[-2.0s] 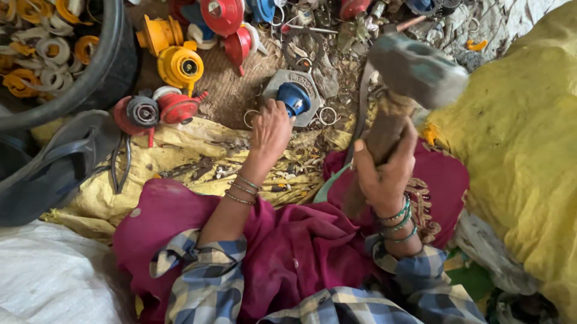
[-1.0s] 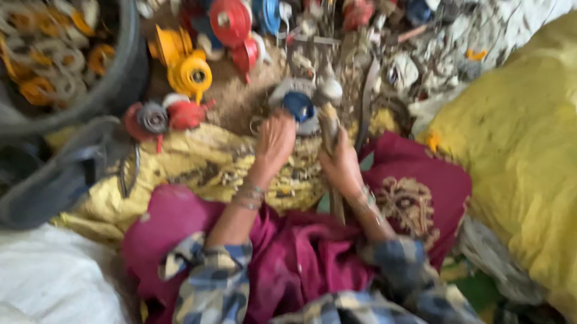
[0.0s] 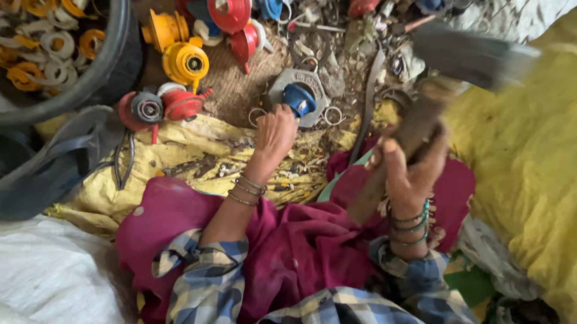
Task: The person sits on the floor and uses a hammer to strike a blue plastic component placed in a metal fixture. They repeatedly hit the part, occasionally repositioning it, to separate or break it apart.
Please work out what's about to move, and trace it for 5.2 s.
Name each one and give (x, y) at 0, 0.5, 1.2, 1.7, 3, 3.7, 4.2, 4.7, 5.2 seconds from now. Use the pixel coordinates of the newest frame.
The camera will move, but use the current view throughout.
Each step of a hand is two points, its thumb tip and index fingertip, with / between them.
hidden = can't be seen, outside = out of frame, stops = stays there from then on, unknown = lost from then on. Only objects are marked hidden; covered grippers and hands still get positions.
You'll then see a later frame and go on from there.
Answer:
wooden-handled hammer: (433, 97) (353, 110) (374, 108) (337, 115) (327, 115) (326, 117) (475, 139) (474, 133) (388, 109)
right hand: (391, 145)/(423, 121) (343, 144)/(356, 128) (357, 146)/(368, 126) (324, 132)/(341, 118) (327, 146)/(336, 132) (324, 141)/(335, 126) (379, 157)/(405, 130) (398, 161)/(414, 144) (367, 153)/(380, 136)

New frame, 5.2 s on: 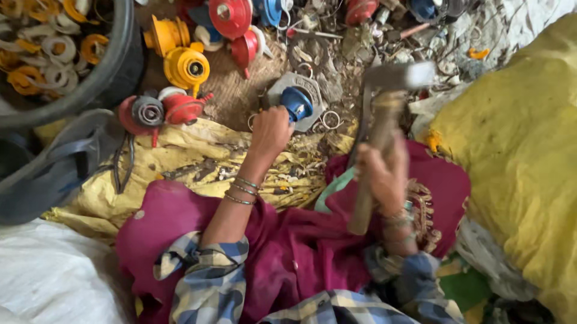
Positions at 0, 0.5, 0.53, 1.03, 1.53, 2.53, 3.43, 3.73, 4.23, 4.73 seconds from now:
wooden-handled hammer: (386, 112) (339, 123) (345, 124) (435, 131) (469, 134) (354, 128) (363, 125) (502, 135) (344, 123) (335, 127)
right hand: (366, 155)/(378, 139) (329, 149)/(335, 135) (334, 149)/(339, 136) (371, 152)/(386, 136) (380, 176)/(388, 171) (336, 152)/(350, 128) (351, 144)/(351, 137) (430, 177)/(428, 163) (335, 159)/(341, 145) (332, 146)/(336, 136)

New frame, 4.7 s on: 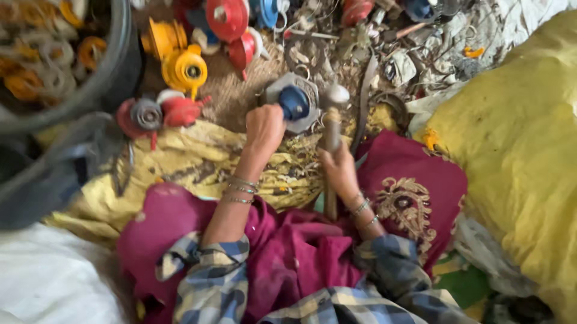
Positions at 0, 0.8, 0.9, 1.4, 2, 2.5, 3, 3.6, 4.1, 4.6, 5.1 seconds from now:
wooden-handled hammer: (333, 126) (342, 139) (343, 136) (332, 144) (325, 160) stops
blue gas regulator: (292, 103) (292, 105) (291, 105) (299, 90) (318, 108) (300, 137) (287, 131) (299, 136) (272, 116) (262, 105) (259, 104)
left hand: (287, 121)/(280, 118) (288, 124)/(276, 119) (290, 123)/(275, 117) (301, 113)/(283, 100) (308, 130)/(301, 100) (284, 119)/(299, 103) (276, 128)/(287, 107) (307, 144)/(307, 122) (259, 99)/(266, 97) (255, 84)/(259, 94) (254, 88)/(261, 96)
right hand: (330, 145)/(334, 136) (330, 149)/(330, 148) (336, 148)/(334, 150) (324, 150)/(320, 153) (313, 142)/(341, 85) (296, 162)/(316, 108) (303, 151)/(309, 118) (311, 147)/(308, 133) (323, 120)/(332, 114) (345, 123)/(356, 122) (344, 121)/(351, 122)

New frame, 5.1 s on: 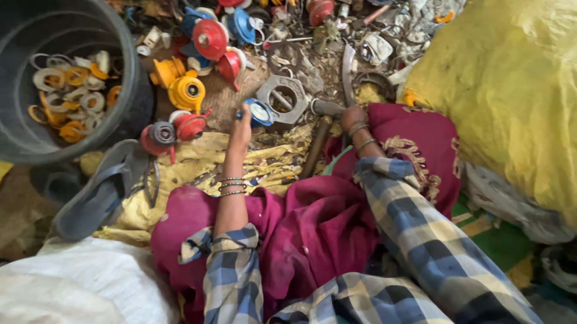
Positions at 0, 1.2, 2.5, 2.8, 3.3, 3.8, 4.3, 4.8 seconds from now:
long curved metal blade: (348, 88) (261, 97) (286, 130) (286, 89) (283, 89) (308, 81) (318, 87) (300, 104)
left hand: (249, 98)/(258, 106) (257, 118)/(255, 115) (261, 119)/(255, 114) (254, 119)/(254, 115) (257, 114)/(253, 103) (248, 113)/(253, 109) (247, 121)/(250, 114) (247, 120)/(252, 105)
right hand: (339, 111)/(347, 111) (307, 149)/(313, 125) (316, 153)/(319, 146) (325, 152)/(334, 128) (322, 160)/(332, 136) (336, 161)/(345, 138) (344, 165)/(350, 143) (343, 174)/(336, 153)

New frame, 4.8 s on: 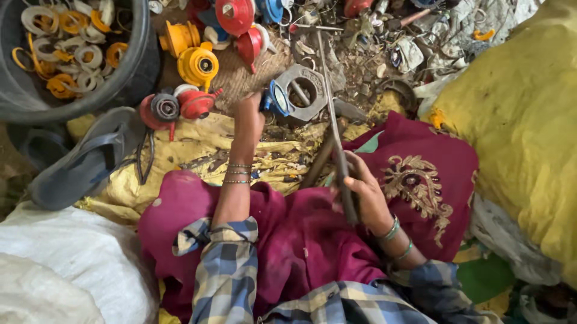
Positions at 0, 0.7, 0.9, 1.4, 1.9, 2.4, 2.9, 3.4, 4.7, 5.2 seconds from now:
long curved metal blade: (332, 112) (311, 134) (333, 124) (331, 128) (326, 111) (335, 116) (318, 134) (306, 133) (312, 127) (312, 128)
left hand: (256, 106)/(265, 91) (261, 103)/(268, 96) (263, 102)/(268, 96) (262, 103)/(267, 99) (266, 93)/(268, 100) (268, 99)/(270, 100) (268, 111)/(265, 101) (269, 100)/(270, 86) (261, 93)/(259, 106) (261, 89)/(265, 88)
right hand: (349, 184)/(345, 160) (325, 190)/(332, 164) (340, 187)/(351, 162) (344, 189)/(354, 167) (341, 190)/(352, 169) (343, 192)/(352, 176) (333, 194)/(340, 179) (328, 190)/(333, 176) (328, 180)/(336, 164) (329, 181)/(335, 168)

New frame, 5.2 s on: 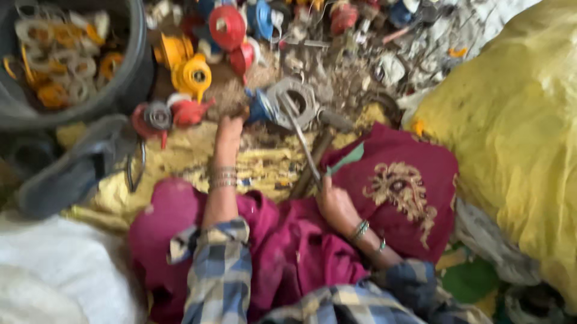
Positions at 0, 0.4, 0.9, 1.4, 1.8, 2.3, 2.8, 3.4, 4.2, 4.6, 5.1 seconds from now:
blue gas regulator: (260, 106) (262, 107) (268, 117) (264, 110) (265, 113) (263, 116) (267, 115) (274, 114) (282, 110) (280, 115) (279, 116)
long curved metal blade: (301, 140) (300, 128) (284, 121) (290, 119) (297, 122) (296, 121) (296, 121) (316, 90) (275, 116) (309, 82) hidden
left hand: (252, 102)/(255, 101) (254, 104)/(259, 105) (258, 104)/(259, 103) (254, 99)/(259, 98) (255, 98)/(258, 92) (242, 98)/(253, 109) (249, 89)/(247, 87) (256, 93)/(258, 100) (264, 93)/(263, 95) (262, 93)/(265, 102) (262, 91)/(264, 103)
right hand: (319, 190)/(324, 178) (313, 181)/(320, 164) (292, 164)/(301, 148) (294, 163)/(302, 149) (294, 162)/(296, 157) (294, 160)/(300, 155) (295, 161)/(302, 155) (326, 164)/(326, 161) (299, 157)/(305, 146) (315, 145)/(323, 137) (316, 148)/(323, 142)

